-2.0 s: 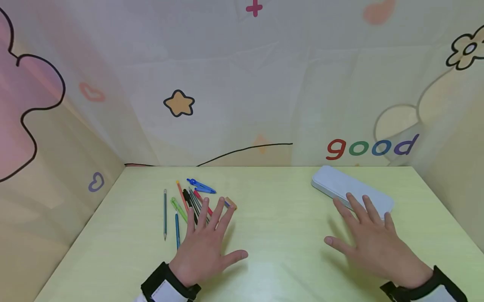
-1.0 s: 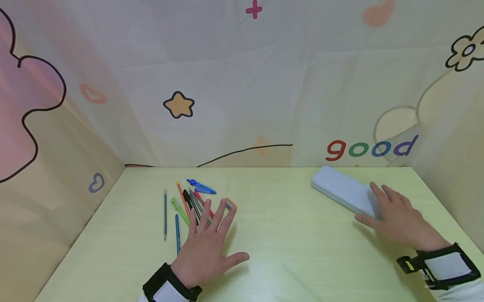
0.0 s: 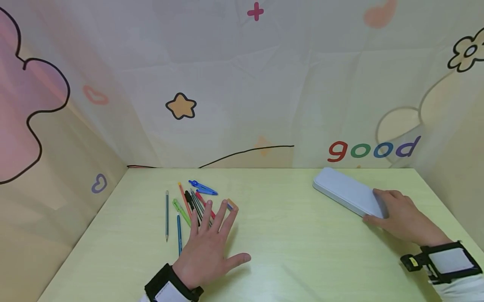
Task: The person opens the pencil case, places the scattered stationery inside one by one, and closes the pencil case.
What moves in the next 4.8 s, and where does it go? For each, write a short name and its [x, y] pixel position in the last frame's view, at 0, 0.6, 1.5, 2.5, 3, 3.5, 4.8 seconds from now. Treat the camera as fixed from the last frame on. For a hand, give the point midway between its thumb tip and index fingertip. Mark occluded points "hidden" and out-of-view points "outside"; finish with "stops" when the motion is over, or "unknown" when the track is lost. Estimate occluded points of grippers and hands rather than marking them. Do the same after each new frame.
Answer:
pale blue pencil case: [353, 193] [349, 195] [331, 200] [301, 209] [294, 212] [294, 213] [291, 220]
right hand: [365, 202] [361, 202] [344, 205] [317, 209] [311, 210] [312, 211] [309, 220]

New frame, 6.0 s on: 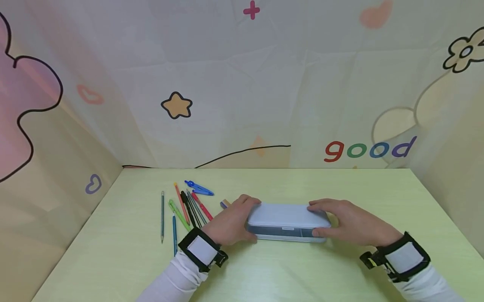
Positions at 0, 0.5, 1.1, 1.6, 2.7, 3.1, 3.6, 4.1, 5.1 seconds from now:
pale blue pencil case: [288, 221] [288, 221] [288, 222] [287, 218] [286, 210] stops
right hand: [308, 217] [310, 215] [312, 207] [315, 195] [317, 179] [316, 184] [315, 189] [317, 189] [321, 214]

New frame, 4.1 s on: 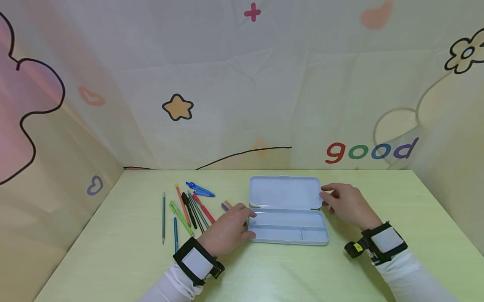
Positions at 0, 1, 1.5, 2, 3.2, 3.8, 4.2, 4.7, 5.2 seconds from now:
teal pencil with white eraser tip: [163, 218] [163, 218] [163, 218] hidden [159, 218] [157, 216] [159, 209] [172, 198] [192, 189]
left hand: [258, 221] [253, 216] [222, 206] [189, 202] [168, 212] [166, 212] [169, 208] [179, 199] [196, 192]
right hand: [319, 190] [322, 215] [322, 220] stops

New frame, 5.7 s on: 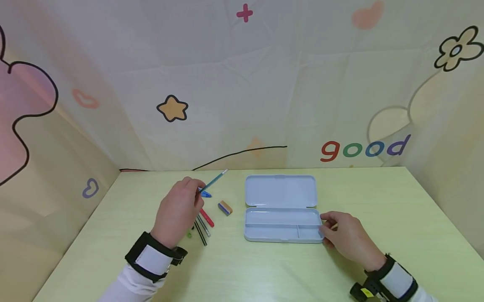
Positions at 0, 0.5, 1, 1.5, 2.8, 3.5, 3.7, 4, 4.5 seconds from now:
teal pencil with white eraser tip: [204, 188] [222, 190] [239, 193] [251, 197] [276, 204] [286, 208] [287, 209] stops
left hand: [208, 191] [224, 191] [240, 194] [252, 197] [274, 203] [282, 205] [282, 206] stops

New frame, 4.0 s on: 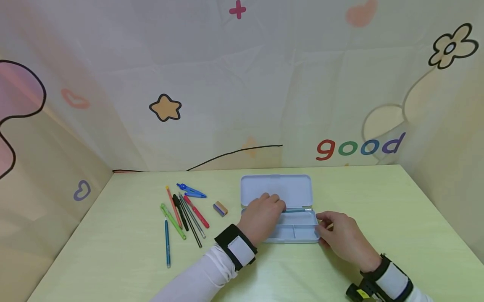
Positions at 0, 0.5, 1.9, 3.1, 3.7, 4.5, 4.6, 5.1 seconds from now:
left hand: [280, 207] [280, 208] [282, 209] [261, 196] [233, 198] [184, 211] [180, 214] [175, 227]

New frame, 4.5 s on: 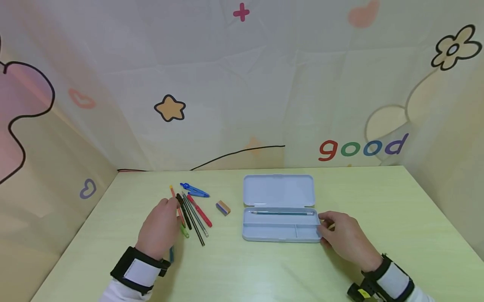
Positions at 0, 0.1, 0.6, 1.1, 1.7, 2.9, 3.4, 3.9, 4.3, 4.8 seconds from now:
blue pen: [172, 252] [172, 252] [172, 252] [163, 239] [161, 236] [176, 212] [182, 208] [195, 202] [208, 198] [219, 197]
left hand: [187, 210] [183, 213] [179, 226] [174, 228] [173, 227] [183, 209] [191, 203] [203, 199] [212, 198] [224, 198]

